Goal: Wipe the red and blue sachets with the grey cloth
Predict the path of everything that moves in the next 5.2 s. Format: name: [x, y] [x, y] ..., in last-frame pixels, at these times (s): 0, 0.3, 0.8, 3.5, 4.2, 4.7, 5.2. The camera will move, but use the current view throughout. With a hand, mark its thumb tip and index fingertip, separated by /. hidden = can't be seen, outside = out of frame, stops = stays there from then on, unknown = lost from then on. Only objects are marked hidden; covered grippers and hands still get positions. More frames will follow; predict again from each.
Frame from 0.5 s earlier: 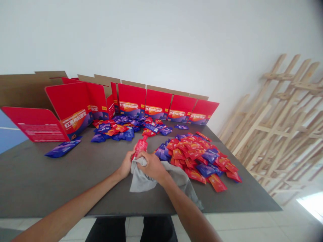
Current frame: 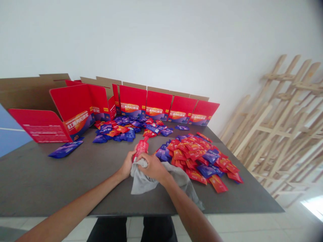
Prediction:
grey cloth: [156, 179] [156, 176] [157, 172] [169, 180] [159, 178] stops
blue sachet: hidden hidden hidden hidden hidden [108, 138] [101, 138]
left hand: [138, 150]/[144, 150] [142, 149]/[142, 144] [146, 152]/[150, 150] [191, 140]/[191, 136] [124, 137]/[120, 131] [112, 143]/[104, 133] [105, 142]/[98, 134]
right hand: [139, 166]/[137, 162] [144, 160]/[141, 156] [149, 153]/[147, 150] [132, 175]/[132, 166] [135, 174]/[134, 170] stops

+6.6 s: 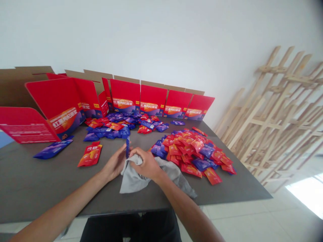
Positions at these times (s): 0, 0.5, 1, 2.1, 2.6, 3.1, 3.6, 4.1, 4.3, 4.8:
blue sachet: [128, 149] [133, 149] [131, 149] [171, 126] [199, 141] [194, 142] stops
red sachet: [90, 155] [90, 155] [90, 155] [90, 155] [90, 155] [90, 155] [98, 152] [131, 156] [128, 162] [127, 162]
left hand: [127, 146]/[132, 144] [131, 150]/[138, 146] [129, 148]/[137, 145] [176, 129]/[174, 127] [200, 145]/[198, 136] [172, 136]/[174, 131] [106, 156]/[97, 146] [132, 161]/[138, 152] [131, 164]/[136, 153] [127, 162]/[134, 151]
right hand: [131, 163]/[130, 158] [134, 160]/[132, 154] [130, 165]/[128, 159] [127, 171]/[125, 163] unknown

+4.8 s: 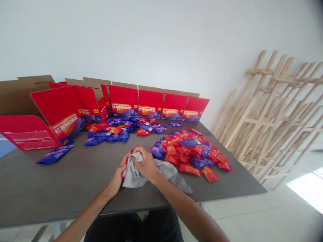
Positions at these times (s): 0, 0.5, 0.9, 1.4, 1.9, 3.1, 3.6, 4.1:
red sachet: [128, 163] [129, 161] [124, 160] [129, 158] [129, 157] hidden hidden [171, 128]
left hand: [128, 164]/[133, 154] [129, 164]/[135, 157] [130, 163]/[129, 154] [129, 162]/[133, 155] [128, 160]/[131, 153] [194, 143]/[201, 140] [173, 148]/[180, 148] [121, 146]/[123, 140]

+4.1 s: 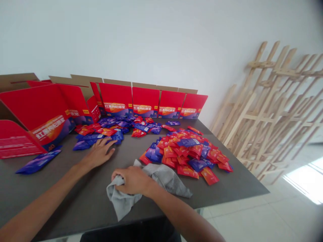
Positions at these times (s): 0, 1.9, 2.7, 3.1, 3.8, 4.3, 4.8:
blue sachet: hidden [122, 161] [105, 168] [111, 166] [119, 161] [106, 168] hidden
left hand: [114, 149]/[117, 142] [112, 160]/[118, 156] [103, 158]/[108, 160] [102, 164]/[123, 163] [118, 165]/[130, 165] [95, 164]/[116, 160] unknown
right hand: [114, 188]/[113, 180] [118, 177]/[115, 169] [119, 173]/[116, 166] [121, 172]/[117, 165] [123, 169]/[120, 162] [116, 179]/[112, 173] [121, 167]/[120, 163]

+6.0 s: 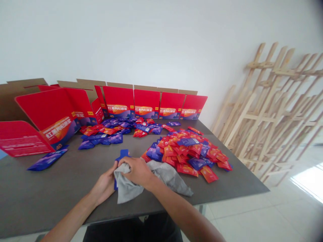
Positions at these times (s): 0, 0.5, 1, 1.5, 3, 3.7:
blue sachet: [121, 165] [124, 146] [195, 131] hidden hidden hidden
left hand: [122, 164]/[129, 159] [122, 141]/[130, 136] [198, 133]/[199, 130] [194, 133]/[195, 134] [145, 132]/[145, 128] [142, 136]/[145, 133]
right hand: [121, 175]/[118, 167] [115, 189]/[114, 181] unknown

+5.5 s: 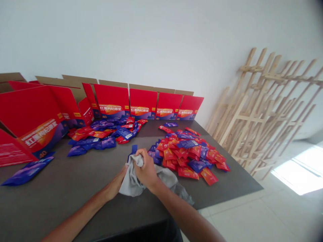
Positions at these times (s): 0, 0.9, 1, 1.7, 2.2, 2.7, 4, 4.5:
blue sachet: [133, 154] [125, 151] [123, 157] [133, 156] [127, 160] [153, 131] [161, 128] [161, 128]
blue sachet: [125, 133] [125, 133] [125, 133] [125, 133] [125, 133] [125, 133] [122, 138] [142, 148]
left hand: [129, 164]/[134, 164] [126, 158]/[129, 151] [129, 160]/[128, 150] [131, 163]/[135, 155] [126, 155]/[128, 149] [154, 124]/[156, 125] [127, 145]/[121, 133] [137, 157]/[138, 158]
right hand: [136, 162]/[135, 157] [127, 176]/[123, 170] [132, 168]/[130, 163] [138, 165]/[132, 158] [121, 189]/[116, 181] [119, 190]/[115, 182] [124, 180]/[119, 173] [141, 161]/[138, 154]

